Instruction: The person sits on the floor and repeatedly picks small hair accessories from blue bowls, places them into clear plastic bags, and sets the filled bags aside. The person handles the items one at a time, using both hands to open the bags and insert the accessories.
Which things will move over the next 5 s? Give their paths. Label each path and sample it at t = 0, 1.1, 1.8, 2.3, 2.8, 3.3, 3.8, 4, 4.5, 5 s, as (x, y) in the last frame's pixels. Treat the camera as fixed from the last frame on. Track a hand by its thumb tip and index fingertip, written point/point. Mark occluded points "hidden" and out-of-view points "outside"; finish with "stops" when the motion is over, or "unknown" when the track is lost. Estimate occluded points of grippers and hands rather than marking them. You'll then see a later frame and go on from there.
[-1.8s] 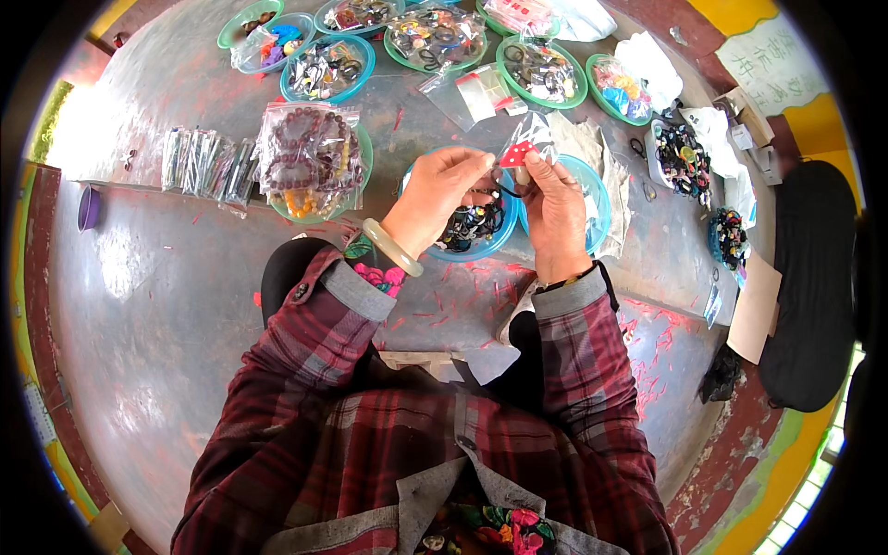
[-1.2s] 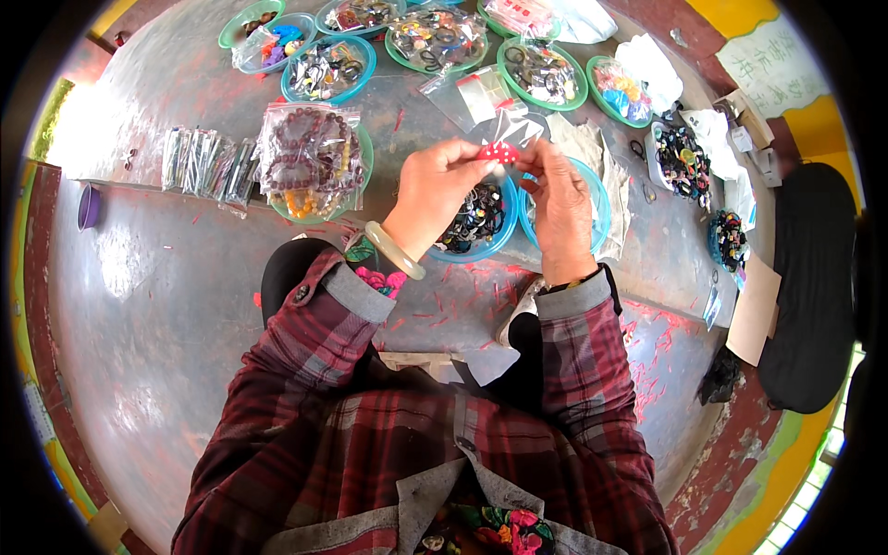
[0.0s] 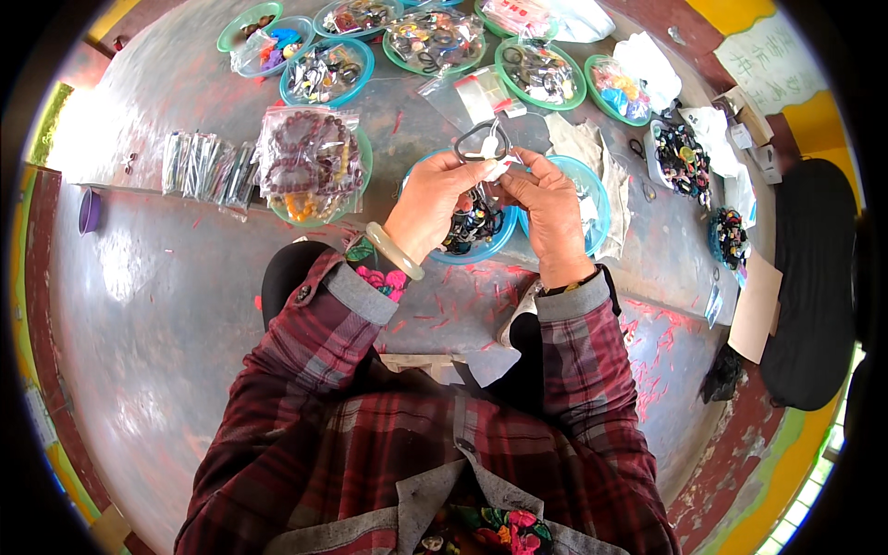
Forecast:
black hair tie with red polka-dot ornament: (484, 144) (492, 156) (503, 171) (515, 170) (515, 171) (515, 183) (514, 197) (511, 198) (508, 193) (490, 164)
small clear plastic bag: (494, 161) (502, 169) (506, 178) (513, 174) (513, 175) (513, 179) (512, 189) (508, 190) (507, 186) (504, 163)
left hand: (484, 166)/(488, 164) (488, 163)/(501, 170) (497, 179)/(506, 176) (504, 180)/(513, 169) (504, 177)/(515, 168) (509, 187)/(517, 175) (508, 193)/(516, 192) (506, 195)/(510, 195) (510, 194)/(501, 198) (480, 171)/(487, 152)
right hand: (507, 174)/(505, 152) (526, 162)/(514, 161) (534, 155)/(529, 153) (544, 157)/(535, 153) (550, 159)/(539, 151) (540, 162)/(533, 157) (520, 172)/(514, 166) (512, 179)/(509, 172) (512, 180)/(514, 172) (575, 150)/(547, 160)

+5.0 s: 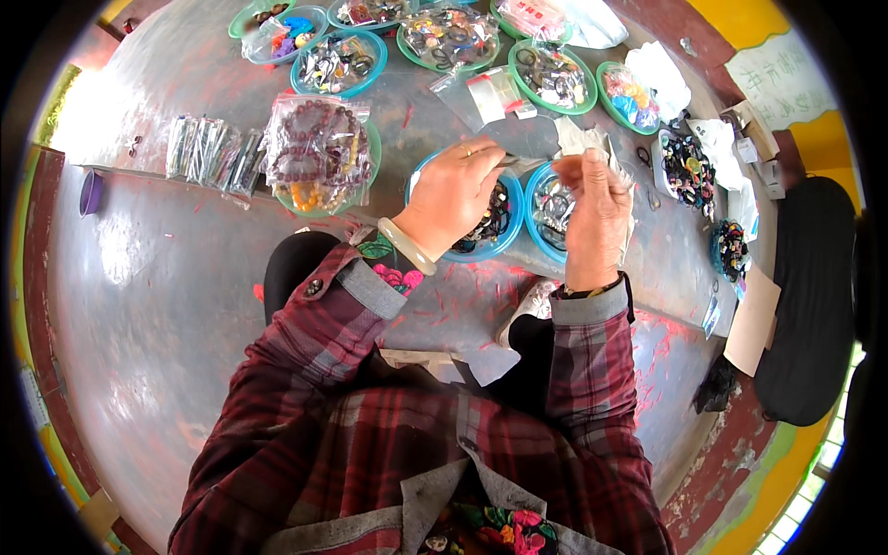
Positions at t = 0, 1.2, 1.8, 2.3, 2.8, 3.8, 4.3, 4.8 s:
black hair tie with red polka-dot ornament: (505, 164) (495, 153) (485, 167) (518, 172) (588, 197) (580, 188) stops
small clear plastic bag: (519, 164) (508, 158) (504, 169) (530, 174) (587, 198) (582, 192) stops
left hand: (494, 170)/(502, 151) (488, 140)/(503, 143) (478, 146)/(486, 143) (474, 146)/(486, 150) (479, 154)/(494, 160) (359, 82)/(373, 93) (425, 177)/(406, 176) (414, 203)/(399, 203)
right hand: (590, 155)/(562, 164) (554, 156)/(521, 160) (514, 174)/(504, 172) (551, 173)/(540, 174) (602, 194)/(600, 201) (484, 233)/(488, 247) (428, 297)/(429, 298) (433, 300)/(436, 299)

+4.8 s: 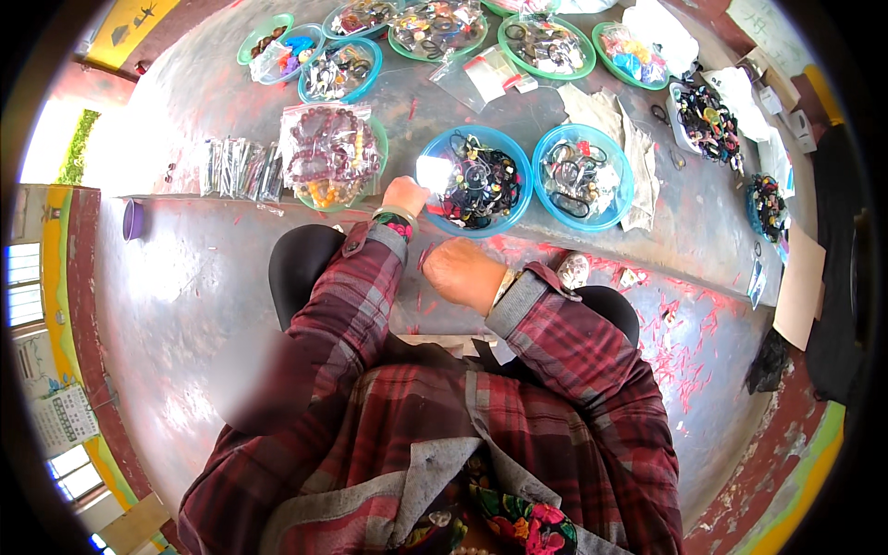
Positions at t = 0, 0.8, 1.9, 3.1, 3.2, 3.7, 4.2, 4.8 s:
clear plastic bag with red strip: hidden (433, 174) (479, 116) (489, 118) (489, 120) (486, 135) (474, 135) (486, 120)
left hand: (429, 189)/(415, 191) (419, 184)/(415, 193) (445, 114)/(448, 136) (467, 129)/(478, 130) (468, 129)/(479, 130) (470, 137)/(484, 140) (466, 134)/(469, 136) (471, 131)/(481, 138)
right hand: (441, 275)/(444, 273) (441, 271)/(443, 268) (504, 140)/(502, 138) (497, 138)/(492, 140) (496, 141)/(492, 142) (493, 145)/(501, 151) (485, 146)/(485, 146) (498, 140)/(506, 141)

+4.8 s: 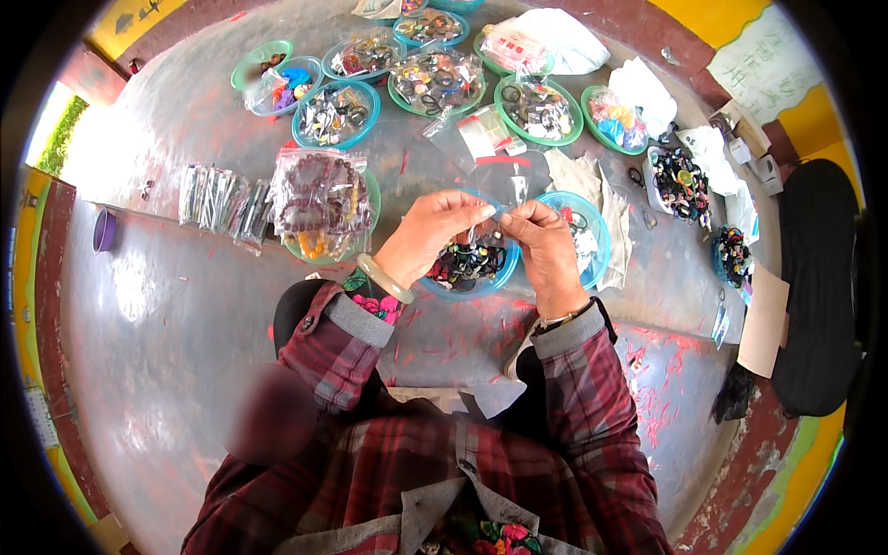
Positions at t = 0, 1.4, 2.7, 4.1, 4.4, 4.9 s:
clear plastic bag with red strip: (497, 198) (478, 204) (488, 216) (489, 220) stops
right hand: (505, 218)/(513, 220) (494, 223)/(492, 223) (499, 224)/(499, 208) (517, 220)/(503, 221) (519, 219)/(504, 223) (527, 214)/(505, 222)

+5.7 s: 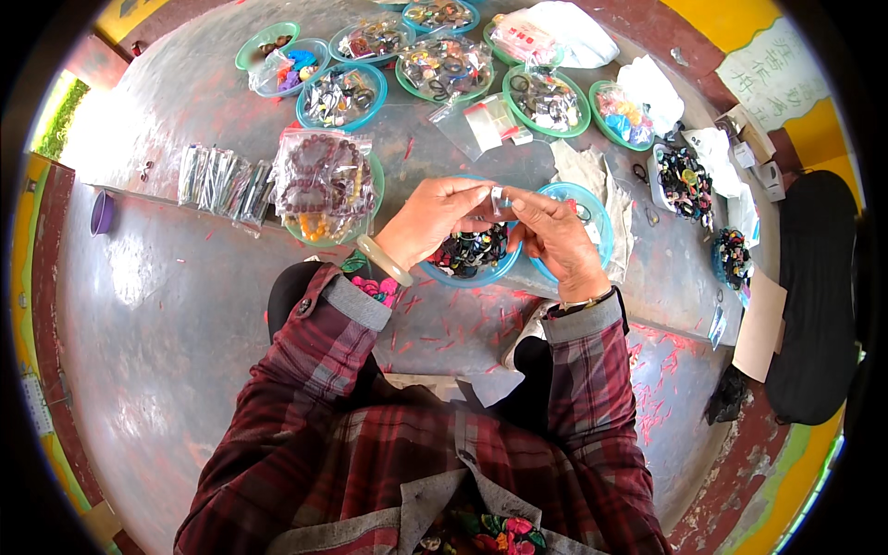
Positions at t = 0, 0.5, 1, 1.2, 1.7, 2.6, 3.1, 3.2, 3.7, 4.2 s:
clear plastic bag with red strip: (498, 203) (496, 201) (500, 200) (499, 195) (503, 195) (486, 193) (440, 146) (431, 139) (445, 139) (444, 145)
left hand: (482, 189)/(498, 192) (473, 179)/(487, 180) (494, 199)/(493, 181) (490, 199)/(490, 192) (482, 193)/(486, 189) (472, 197)/(479, 191) (421, 150)/(424, 149) (414, 143)/(419, 143) (427, 141)/(430, 146) (428, 147)/(432, 151)
right hand: (522, 197)/(501, 204) (520, 201)/(507, 194) (509, 215)/(502, 207) (503, 219)/(495, 211) (532, 189)/(526, 183) (500, 192)/(499, 183) (503, 175)/(502, 167) (490, 183)/(490, 178) (457, 225)/(456, 223) (440, 242)/(445, 243)

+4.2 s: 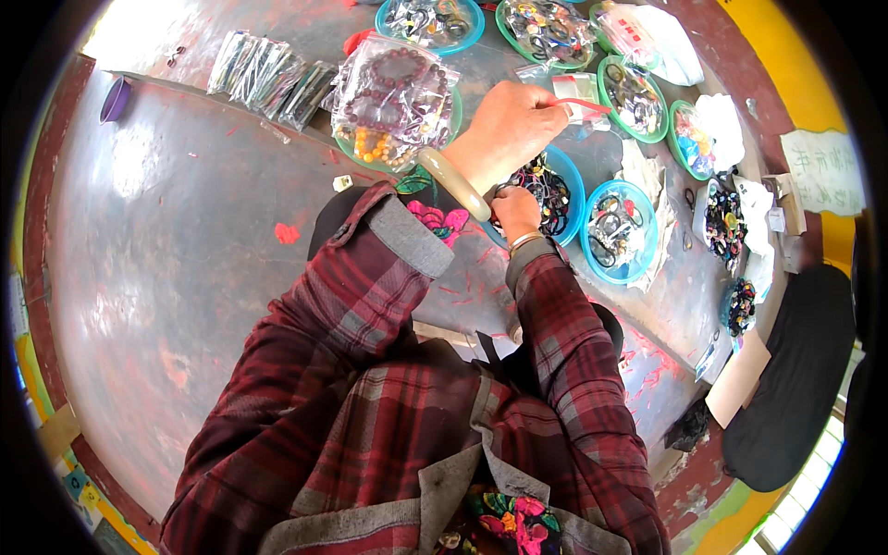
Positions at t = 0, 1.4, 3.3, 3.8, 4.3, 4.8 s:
clear plastic bag with red strip: (579, 117) (600, 187) (593, 203) (594, 206) (600, 200) (615, 200)
black hair tie with gold bead: hidden (656, 196) (624, 204) (613, 209) (608, 199) (615, 204)
left hand: (566, 113)/(558, 116) (591, 182)/(580, 178) (602, 190)/(608, 193) (595, 195)/(600, 195) (607, 184)/(613, 192) (611, 187)/(619, 190)
right hand: (497, 200)/(500, 201) (645, 203)/(662, 186) (644, 207)/(646, 199) (631, 209)/(630, 201) (641, 211)/(653, 189) (644, 208)/(648, 199)

